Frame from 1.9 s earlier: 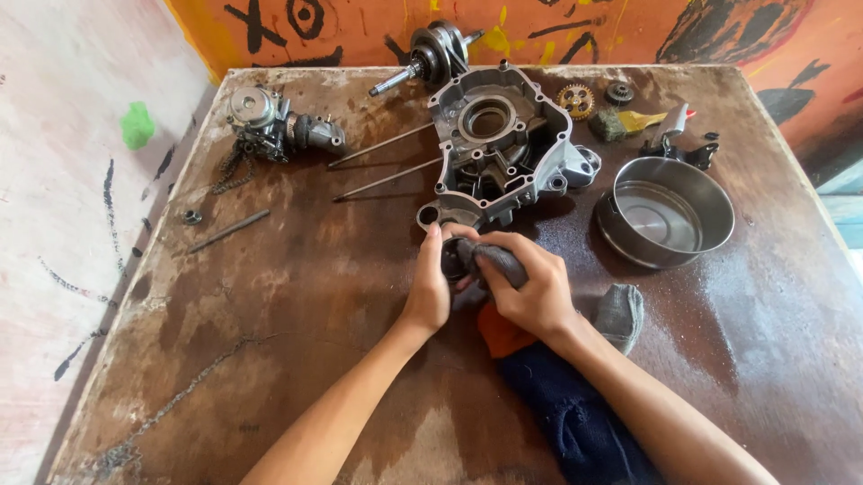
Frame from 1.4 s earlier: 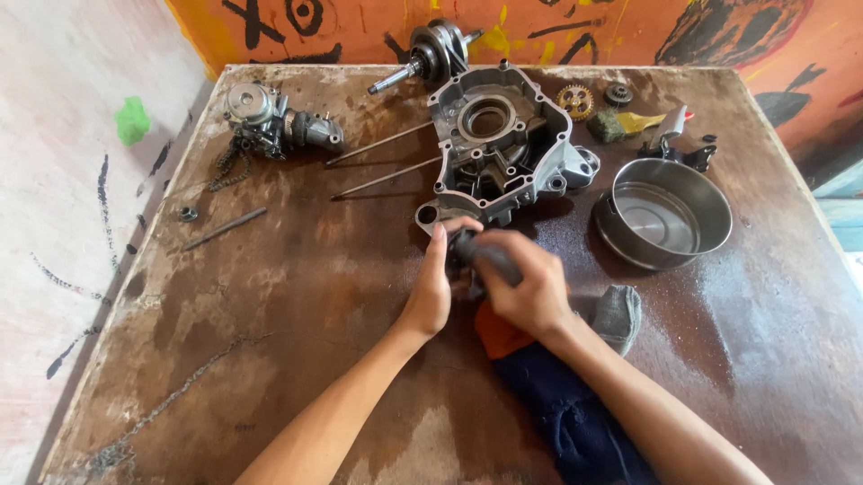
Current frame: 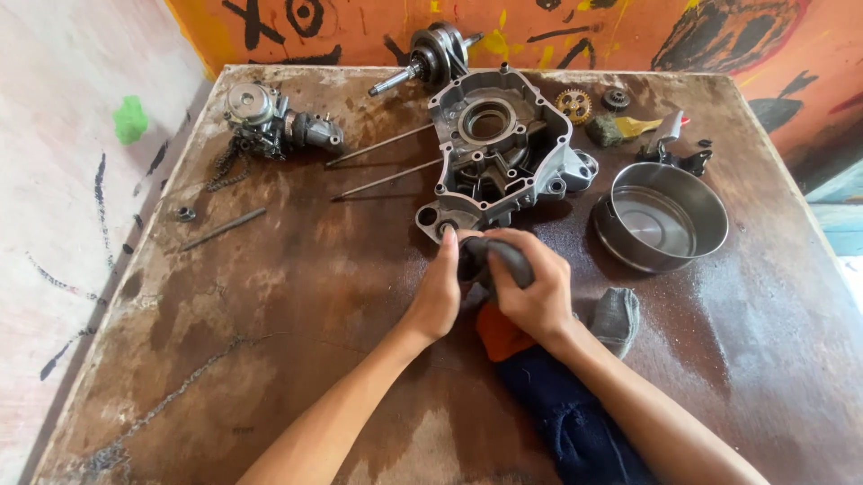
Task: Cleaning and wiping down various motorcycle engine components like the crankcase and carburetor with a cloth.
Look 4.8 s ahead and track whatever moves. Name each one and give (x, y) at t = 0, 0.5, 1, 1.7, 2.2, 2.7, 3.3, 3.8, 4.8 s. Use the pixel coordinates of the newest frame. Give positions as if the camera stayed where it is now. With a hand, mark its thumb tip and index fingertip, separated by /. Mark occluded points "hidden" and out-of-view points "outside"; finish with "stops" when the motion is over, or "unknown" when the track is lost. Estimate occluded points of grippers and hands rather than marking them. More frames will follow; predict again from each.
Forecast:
left hand: (440, 232)/(483, 244) (432, 232)/(479, 247) (421, 231)/(471, 243) (419, 230)/(473, 248) (422, 231)/(474, 246) (434, 233)/(479, 242) (444, 236)/(484, 248) (444, 233)/(485, 251) (429, 231)/(464, 252)
right hand: (484, 264)/(481, 243) (475, 271)/(470, 249) (479, 270)/(476, 248) (473, 286)/(470, 262) (473, 282)/(475, 256) (480, 268)/(481, 244) (479, 278)/(476, 257) (481, 274)/(478, 256) (471, 286)/(466, 263)

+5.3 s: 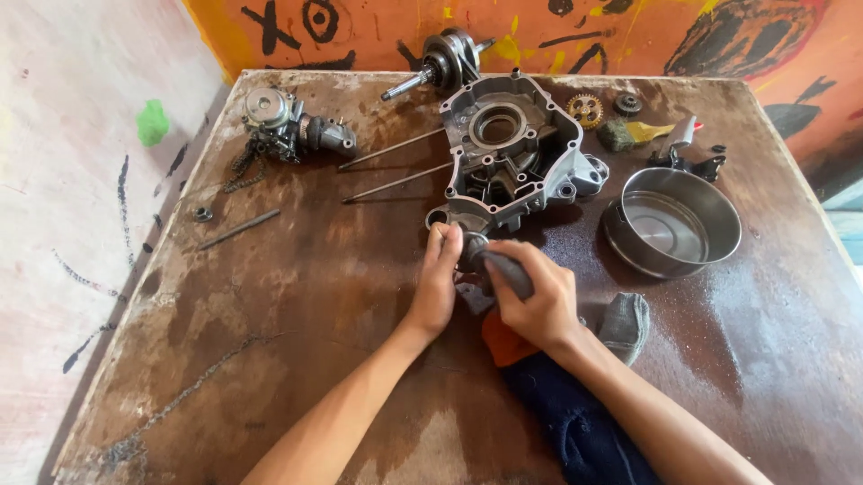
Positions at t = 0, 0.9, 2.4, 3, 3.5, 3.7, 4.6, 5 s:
small round metal engine part: (468, 252) (468, 268) (450, 262) (452, 259) (459, 266) (459, 269) (463, 264) (464, 264)
left hand: (453, 232)/(459, 247) (439, 233)/(467, 253) (425, 232)/(459, 246) (420, 230)/(460, 241) (432, 234)/(471, 250) (436, 232)/(475, 255) (442, 235)/(474, 253) (443, 234)/(474, 251)
right hand: (486, 273)/(487, 252) (476, 290)/(478, 266) (479, 278)/(476, 259) (483, 281)/(480, 261) (482, 277)/(479, 256) (477, 285)/(473, 264) stops

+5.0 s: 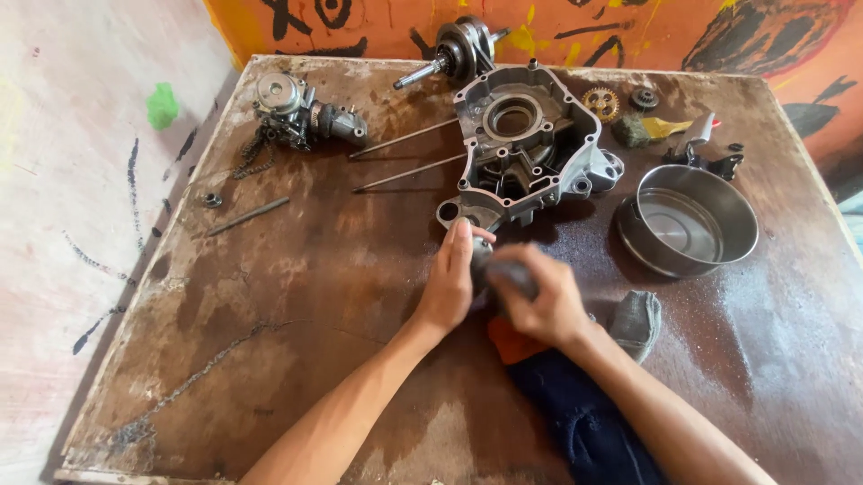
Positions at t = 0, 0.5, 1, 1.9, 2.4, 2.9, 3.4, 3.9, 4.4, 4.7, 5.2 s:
small round metal engine part: (480, 257) (483, 255) (483, 255) (480, 257) (482, 256) (488, 255) (520, 227) (496, 99) (450, 138) (442, 153) (458, 158)
grey, orange and navy cloth: (527, 350) (532, 347) (533, 347) (526, 356) (529, 354) (532, 357) (487, 319) stops
brass-coloured gear: (600, 104) (600, 104) (600, 104) (600, 104) (600, 104) (600, 104) (600, 104) (600, 104) (600, 104) (467, 140) (458, 37)
left hand: (460, 226)/(490, 244) (466, 226)/(487, 237) (462, 224)/(489, 240) (464, 224)/(491, 242) (465, 224)/(492, 240) (469, 227)/(494, 240) (514, 200)/(502, 213) (500, 95)/(502, 102) (451, 127)/(448, 134) (434, 147)/(446, 153) (426, 65)/(424, 79)
right hand: (490, 279)/(494, 257) (496, 270)/(500, 252) (497, 273)/(497, 253) (490, 281)/(495, 261) (490, 277)/(500, 256) (488, 283)/(498, 260) (554, 254)/(549, 222) (511, 99)/(509, 99) (456, 133)/(457, 138) (451, 148)/(452, 152) (455, 94)/(463, 92)

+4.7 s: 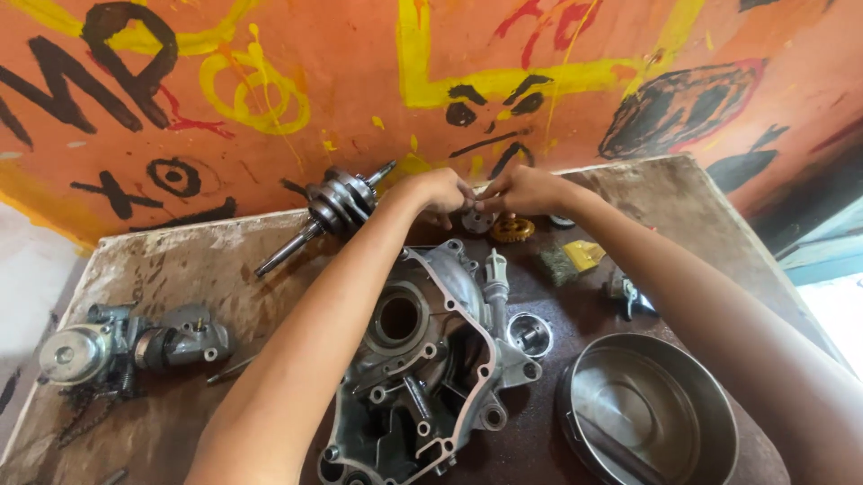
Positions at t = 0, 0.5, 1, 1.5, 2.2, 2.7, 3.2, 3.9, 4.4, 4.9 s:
small round metal engine part: (475, 217) (492, 224) hidden hidden hidden hidden hidden hidden hidden hidden
grey, orange and navy cloth: (528, 414) (528, 414) (528, 414) (528, 414) (528, 414) (552, 473) (564, 476) (562, 461) (560, 472) outside
carburetor with intake elbow: (121, 350) (121, 350) (121, 350) (223, 148) (319, 353) (421, 470) (418, 464) (433, 446) (474, 460) outside
brass-coloured gear: (511, 229) (652, 191) stops
left hand: (463, 202)/(475, 207) (461, 130)/(457, 140) (291, 147)/(264, 128) (348, 159)/(312, 139) (352, 344)/(325, 289) (420, 410)/(417, 334) (402, 408)/(432, 348) (443, 393)/(431, 314) (494, 423)/(479, 343) (417, 339)/(434, 353)
right hand: (483, 208)/(483, 209) (492, 160)/(499, 155) (333, 197)/(343, 156) (360, 188)/(366, 154) (365, 393)/(390, 333) (482, 401)/(485, 343) (492, 426)/(512, 366) (516, 370)/(525, 342) (526, 409)/(544, 368) (516, 437)/(499, 428)

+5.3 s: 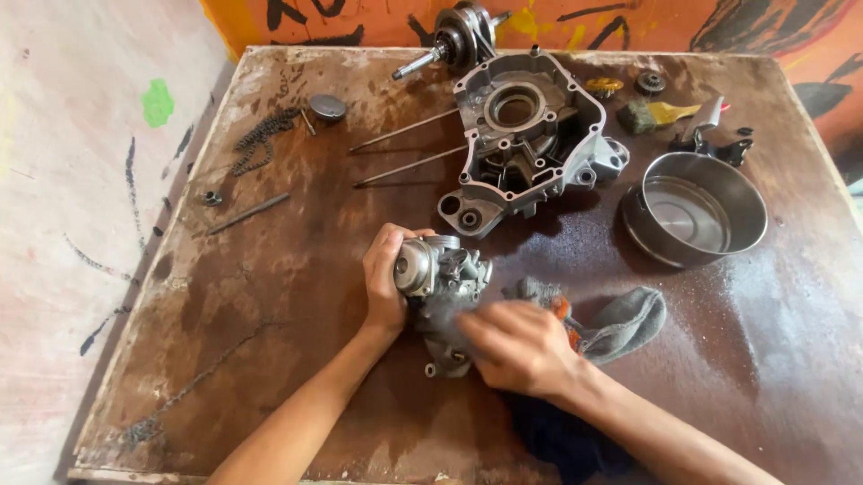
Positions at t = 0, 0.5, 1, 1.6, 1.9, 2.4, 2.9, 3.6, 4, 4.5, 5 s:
grey, orange and navy cloth: (546, 384) (540, 382) (534, 364) (543, 379) (539, 364) (536, 353) (541, 364) (535, 360) (521, 316) (527, 308) (527, 315)
right hand: (488, 309)/(474, 304) (484, 290)/(471, 271) (496, 263)/(493, 244) (473, 319)/(458, 299) (491, 326)/(459, 309) (497, 303)/(463, 295) (481, 311)/(459, 297) (485, 275)/(487, 257) (450, 228)/(443, 205) (489, 193)/(489, 171) (450, 239)/(439, 237)

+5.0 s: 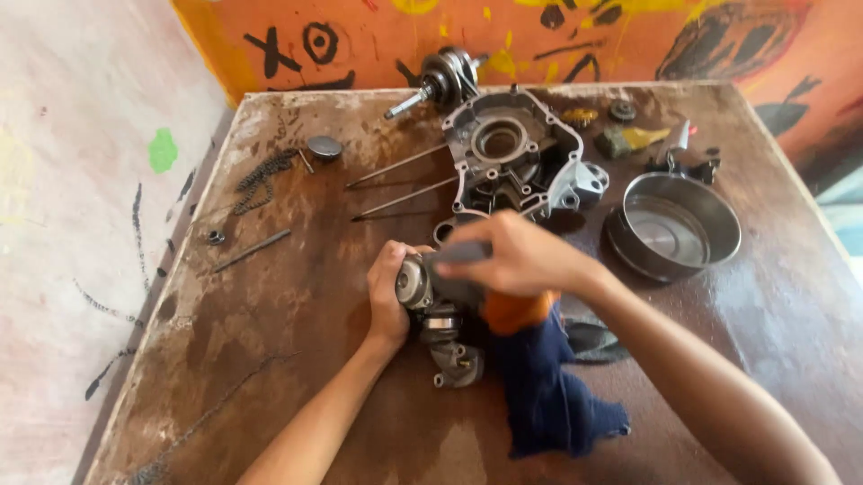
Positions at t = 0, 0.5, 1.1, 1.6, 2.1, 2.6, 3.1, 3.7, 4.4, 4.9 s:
grey, orange and navy cloth: (526, 323) (523, 324) (600, 428) (578, 386) (527, 396) (519, 362) (521, 355) (522, 354) (523, 355) (524, 372)
right hand: (451, 253)/(440, 252) (450, 262)/(452, 251) (552, 439)/(526, 427) (516, 307)/(503, 281) (497, 289)/(490, 266) (477, 293)/(464, 266) (483, 288)/(479, 277) (489, 289)/(487, 282) (481, 295)/(473, 283) (468, 320)/(458, 309)

